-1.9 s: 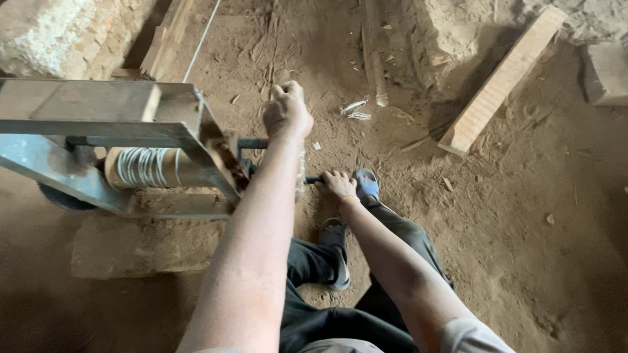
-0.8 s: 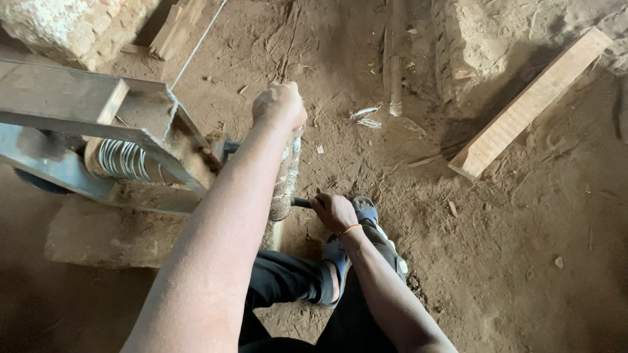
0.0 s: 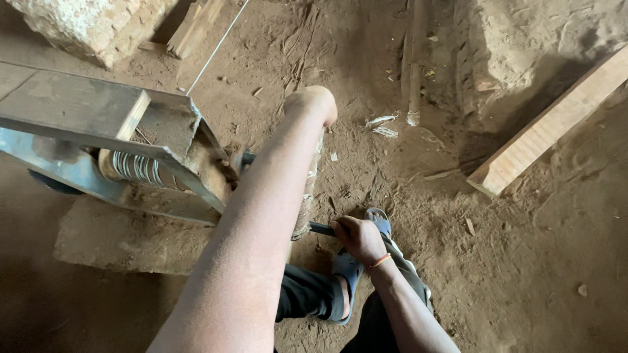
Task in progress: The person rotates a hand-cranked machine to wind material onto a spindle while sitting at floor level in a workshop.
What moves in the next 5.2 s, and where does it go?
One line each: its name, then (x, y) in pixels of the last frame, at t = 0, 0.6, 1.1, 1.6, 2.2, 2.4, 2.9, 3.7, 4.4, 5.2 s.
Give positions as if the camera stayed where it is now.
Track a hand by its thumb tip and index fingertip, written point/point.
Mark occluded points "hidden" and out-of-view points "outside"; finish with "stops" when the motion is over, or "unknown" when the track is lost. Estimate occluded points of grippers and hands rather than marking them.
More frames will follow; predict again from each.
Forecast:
left hand: (317, 117)/(314, 115) (320, 116)/(313, 114) (314, 156)/(310, 107) (313, 137)/(306, 104) (319, 125)/(314, 103) (319, 124)/(314, 106) (319, 123)/(316, 113) (318, 121)/(317, 124) (319, 121)/(314, 126) (302, 165)/(306, 110)
right hand: (333, 226)/(336, 226) (342, 230)/(346, 234) (340, 223)/(344, 230) (341, 235)/(344, 233) (347, 242)/(347, 238) (361, 240)/(351, 235) (298, 248)/(316, 208) (286, 254)/(296, 221) (282, 249)/(278, 208) (282, 228)/(283, 208)

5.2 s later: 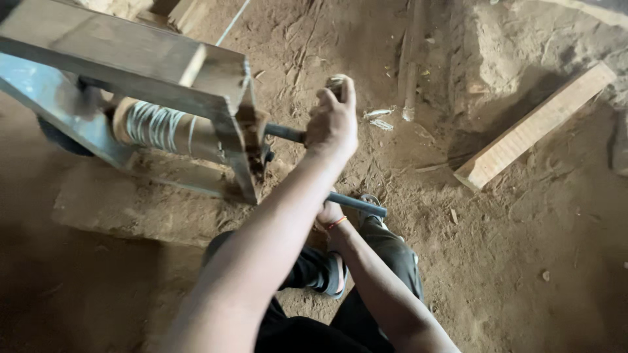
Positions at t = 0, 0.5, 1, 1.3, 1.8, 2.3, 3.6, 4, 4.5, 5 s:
twine-wrapped crank wheel with metal handle: (329, 144) (329, 144) (323, 139) (323, 139) (320, 139) (326, 139) (327, 135) (320, 136) (317, 140) (327, 140)
left hand: (335, 131)/(344, 80) (351, 112)/(341, 74) (344, 102)/(337, 77) (342, 99)/(336, 82) (342, 100)/(336, 92) (341, 100)/(335, 88) (341, 105)/(335, 98) (369, 80)/(360, 67) (374, 166)/(360, 161) (385, 151)/(372, 146)
right hand: (304, 195)/(303, 178) (307, 188)/(304, 177) (309, 182)/(304, 181) (308, 177)/(302, 188) (309, 173)/(298, 187) (304, 198)/(305, 180) (310, 198)/(306, 171) (299, 184)/(296, 178) (293, 182)/(296, 167) (305, 177)/(309, 160)

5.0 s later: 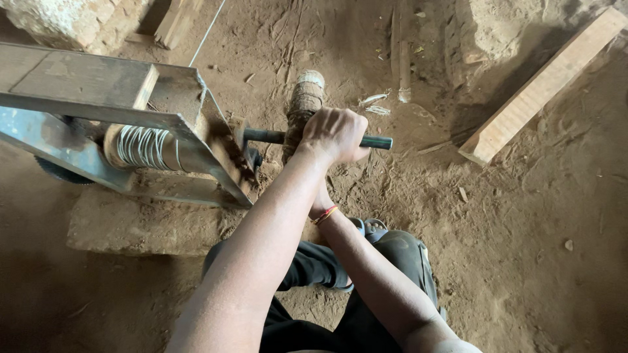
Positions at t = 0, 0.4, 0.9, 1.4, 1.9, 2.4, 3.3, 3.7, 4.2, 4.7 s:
left hand: (364, 142)/(350, 139) (363, 135)/(354, 122) (362, 133)/(353, 122) (363, 123)/(354, 114) (365, 113)/(353, 104) (359, 90)/(352, 96) (358, 94)/(348, 97) (353, 96)/(348, 96) (350, 97)/(347, 97) (354, 94)/(354, 91)
right hand: (286, 178)/(289, 161) (291, 163)/(292, 146) (288, 206)/(301, 168) (283, 187)/(285, 174) (284, 180)/(284, 172) (281, 181)/(279, 170) (289, 180)/(287, 174) (286, 179)/(284, 174) (349, 143)/(357, 128) (363, 107)/(369, 81)

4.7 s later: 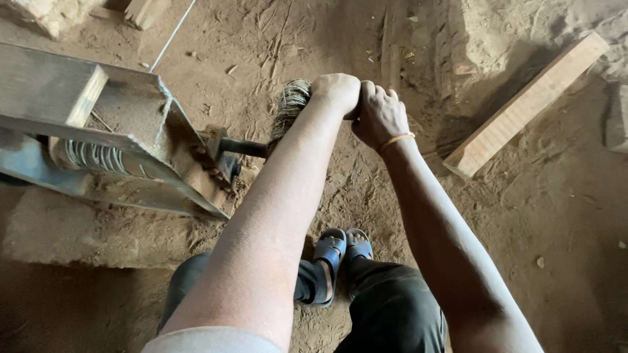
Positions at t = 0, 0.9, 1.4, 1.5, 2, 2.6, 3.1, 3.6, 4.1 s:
left hand: (347, 101)/(347, 97) (272, 226)/(278, 190) (277, 218)/(287, 205) (277, 216)/(286, 204) (272, 224)/(279, 193) (273, 219)/(282, 192) (273, 211)/(283, 200) (272, 222)/(279, 182) (269, 210)/(285, 192)
right hand: (357, 117)/(365, 89) (362, 102)/(357, 93) (361, 103)/(359, 98) (361, 105)/(358, 100) (360, 104)/(356, 100) (358, 103)/(354, 101) (357, 106)/(353, 104) (357, 108)/(351, 105) (354, 114)/(348, 110)

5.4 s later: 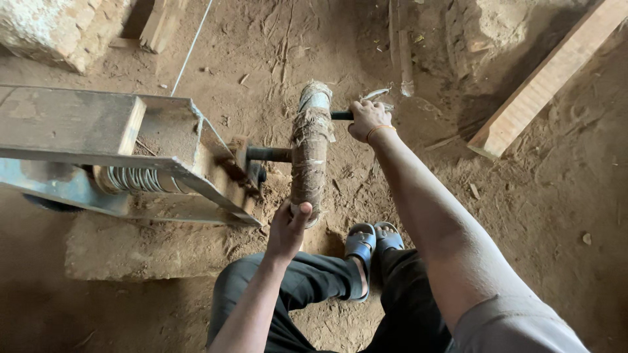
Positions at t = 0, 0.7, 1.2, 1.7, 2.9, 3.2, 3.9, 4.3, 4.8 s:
left hand: (305, 208)/(311, 209) (346, 160)/(296, 109) (318, 140)/(301, 81) (320, 134)/(301, 81) (315, 106)/(308, 79) (322, 107)/(311, 95) (319, 93)/(305, 79) (315, 157)/(298, 107) (308, 152)/(298, 91)
right hand: (353, 126)/(352, 112) (348, 134)/(349, 114) (347, 145)/(347, 122) (346, 154)/(348, 128) (335, 169)/(347, 146) (333, 170)/(346, 154) (334, 166)/(344, 160) (331, 170)/(342, 157) (332, 182)/(342, 165)

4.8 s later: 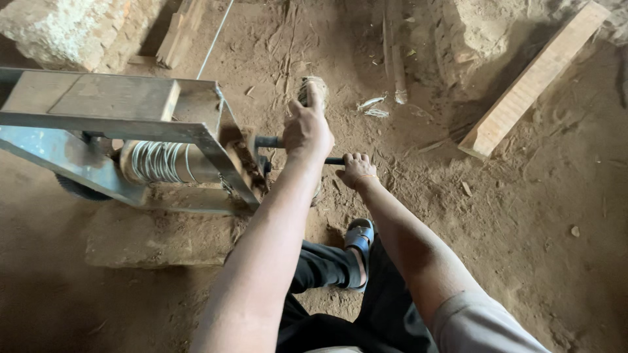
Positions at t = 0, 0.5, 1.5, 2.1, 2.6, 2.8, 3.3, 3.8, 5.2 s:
left hand: (314, 134)/(306, 81) (315, 107)/(307, 76) (315, 93)/(310, 87) (313, 94)/(309, 92) (322, 88)/(313, 79) (326, 93)/(311, 76) (330, 132)/(311, 90) (325, 116)/(314, 79) (326, 91)/(317, 88)
right hand: (336, 174)/(345, 158) (333, 183)/(345, 168) (335, 197)/(343, 178) (330, 190)/(347, 184) (324, 180)/(343, 187) (324, 178)/(339, 183) (322, 174)/(338, 180) (325, 183)/(338, 186) (334, 207)/(349, 201)

